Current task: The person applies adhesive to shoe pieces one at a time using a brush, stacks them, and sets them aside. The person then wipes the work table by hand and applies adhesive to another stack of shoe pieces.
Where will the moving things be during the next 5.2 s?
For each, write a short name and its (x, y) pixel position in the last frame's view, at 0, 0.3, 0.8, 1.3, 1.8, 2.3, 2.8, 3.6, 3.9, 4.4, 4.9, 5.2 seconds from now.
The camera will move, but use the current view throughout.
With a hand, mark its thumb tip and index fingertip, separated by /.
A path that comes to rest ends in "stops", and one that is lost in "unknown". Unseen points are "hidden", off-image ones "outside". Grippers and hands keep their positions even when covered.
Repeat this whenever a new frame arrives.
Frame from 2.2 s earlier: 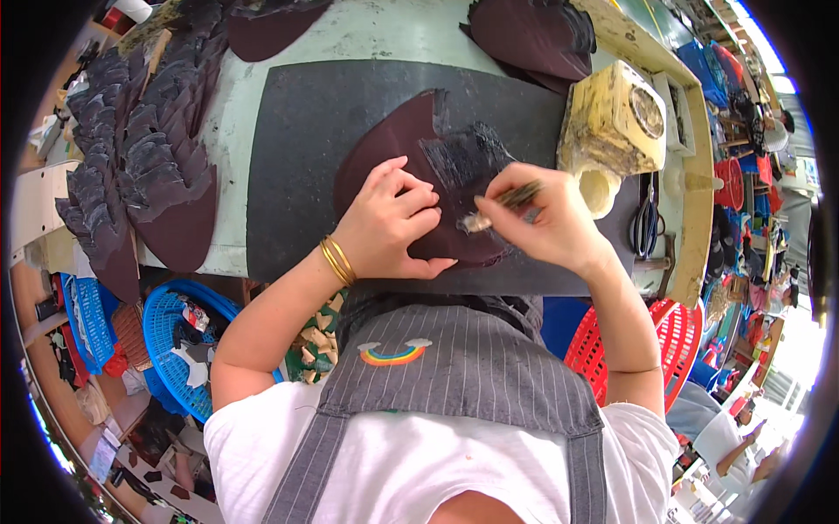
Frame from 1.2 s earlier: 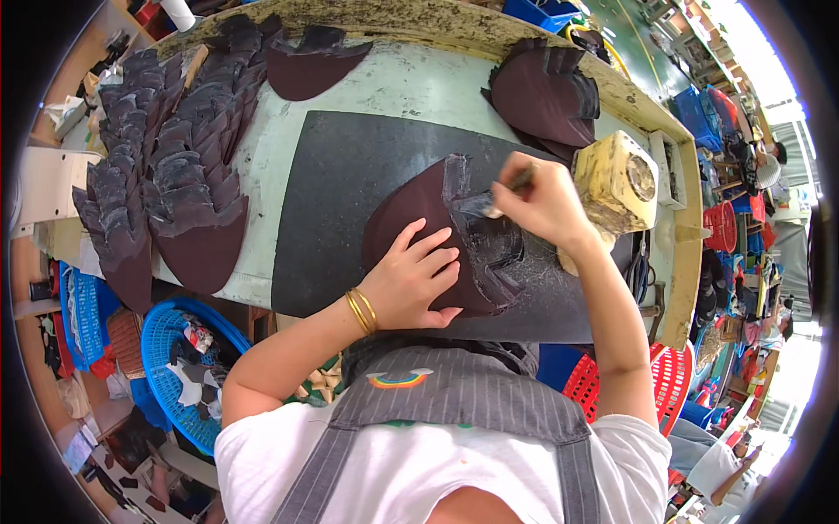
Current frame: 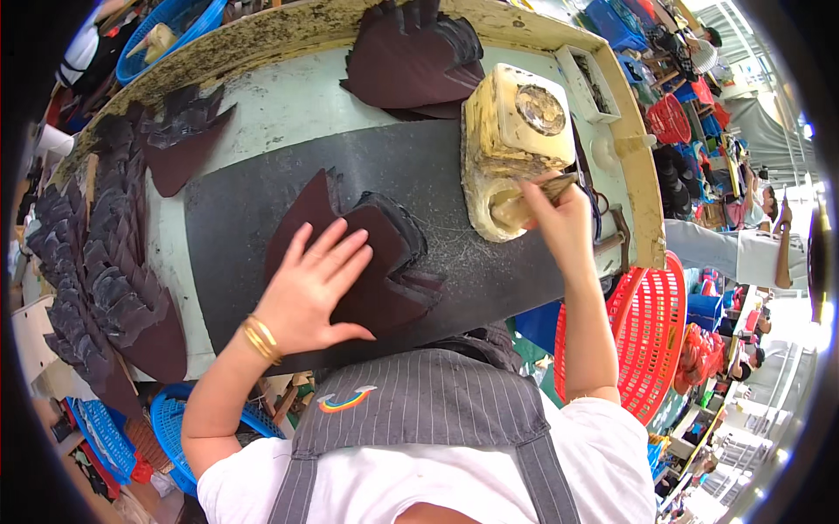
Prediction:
glue brush: (537, 196) (432, 180) (383, 158) (458, 213) (535, 206) (419, 188) (355, 196) (459, 288) (348, 191) (495, 248) (548, 219) (559, 155)
maroon shoe upper piece: (354, 255) (354, 255) (354, 255) (354, 255) (354, 255) (354, 255) (354, 255) (354, 255) (354, 255) (345, 261) (182, 154) (185, 160)
left hand: (366, 325)/(364, 245) (389, 333)/(393, 257) unknown
right hand: (535, 186)/(536, 189) (435, 162)/(437, 170) (370, 151)/(385, 158) (441, 221)/(446, 223) (532, 192)/(530, 195) (400, 184)/(409, 190) (342, 206)/(362, 202) (444, 285)/(450, 281) (349, 198)/(352, 192) (430, 259)/(432, 251) (519, 220)/(531, 182) (546, 154)/(561, 120)

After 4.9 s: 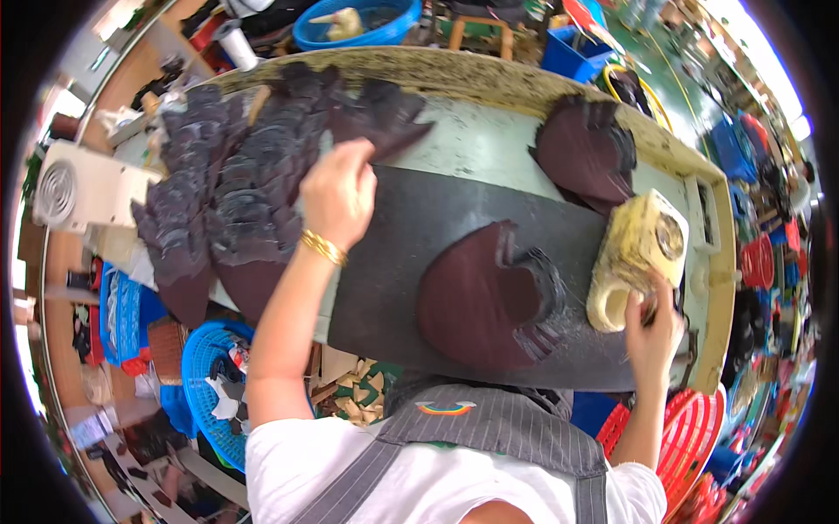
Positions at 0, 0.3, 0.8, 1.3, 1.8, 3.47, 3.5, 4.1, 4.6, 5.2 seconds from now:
glue brush: (649, 304) (667, 258) (648, 282) (557, 231) (575, 281) (573, 246) (560, 230) (604, 300) (559, 354) (654, 284)
maroon shoe upper piece: (482, 296) (482, 296) (482, 296) (482, 296) (482, 296) (482, 296) (482, 296) (477, 287) (378, 141) (357, 144)
left hand: (370, 164)/(372, 148) (480, 289)/(493, 231) (492, 358)/(523, 293) (500, 360)/(526, 299) (499, 358)/(517, 309) (491, 358)/(480, 327) (491, 358)/(480, 327) (482, 342)/(483, 322) (360, 154)/(355, 147) (495, 355)/(522, 289)
right hand: (629, 299)/(646, 272) (659, 255)/(676, 231) (654, 259)/(648, 258) (552, 215)/(557, 224) (566, 275)/(570, 277) (562, 259)/(564, 257) (546, 239)/(550, 237) (570, 303)/(570, 295) (539, 348)/(553, 352) (657, 259)/(653, 258)

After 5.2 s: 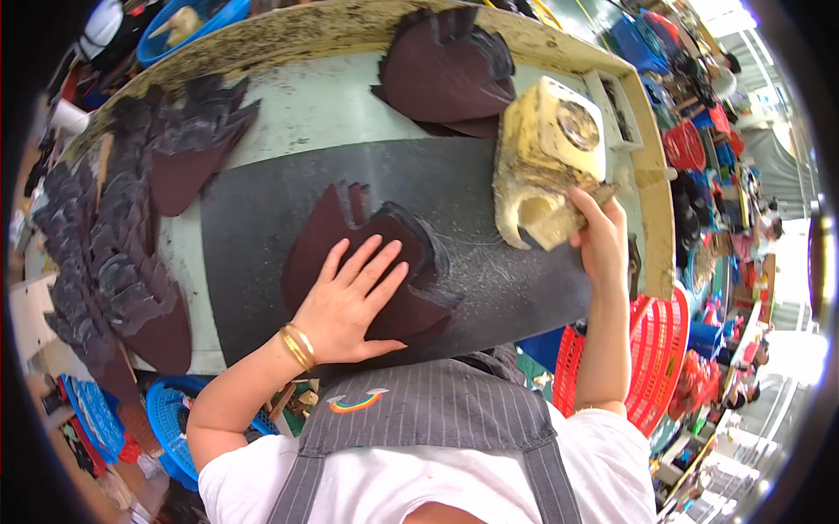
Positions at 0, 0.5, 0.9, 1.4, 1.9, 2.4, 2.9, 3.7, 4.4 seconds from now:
glue brush: (573, 217) (416, 171) (402, 163) (468, 238) (379, 184) (407, 233) (455, 203) (467, 364) (573, 220)
maroon shoe upper piece: (364, 269) (364, 269) (364, 269) (364, 269) (364, 269) (364, 269) (364, 269) (359, 274) (193, 175)
left hand: (399, 344)/(405, 264) (403, 337)/(407, 269) (399, 339)/(407, 278) (393, 335)/(406, 277) (395, 338)/(393, 295) (391, 337)/(383, 306) (391, 333)/(379, 304) (363, 290)/(365, 262) (364, 310)/(353, 237)
right hand: (572, 188)/(566, 186) (405, 157)/(417, 164) (397, 157)/(410, 161) (456, 227)/(463, 231) (363, 188)/(381, 187) (388, 237)/(407, 236) (432, 202)/(435, 199) (442, 347)/(440, 334) (564, 207)/(563, 204)

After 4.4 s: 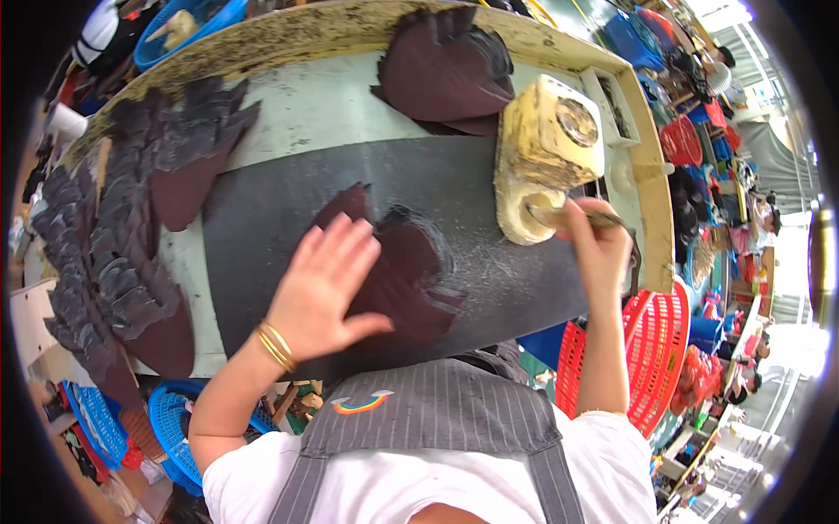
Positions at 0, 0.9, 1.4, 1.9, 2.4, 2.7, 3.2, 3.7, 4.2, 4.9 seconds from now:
glue brush: (577, 217) (618, 210) (454, 191) (484, 234) (427, 205) (404, 209) (459, 295) (498, 344) (491, 318) (526, 299)
left hand: (372, 311)/(361, 238) (408, 345)/(419, 272) (413, 347)/(429, 284) (402, 343)/(422, 293) (402, 347)/(411, 303) (405, 346)/(407, 305) (402, 343)/(393, 308) stops
right hand: (567, 204)/(566, 202) (599, 191)/(599, 195) (444, 178)/(450, 188) (466, 242)/(471, 242) (418, 207)/(426, 209) (390, 215)/(407, 210) (436, 295)/(448, 291) (486, 334)/(476, 316) (478, 326)/(470, 318) (498, 307)/(500, 297)

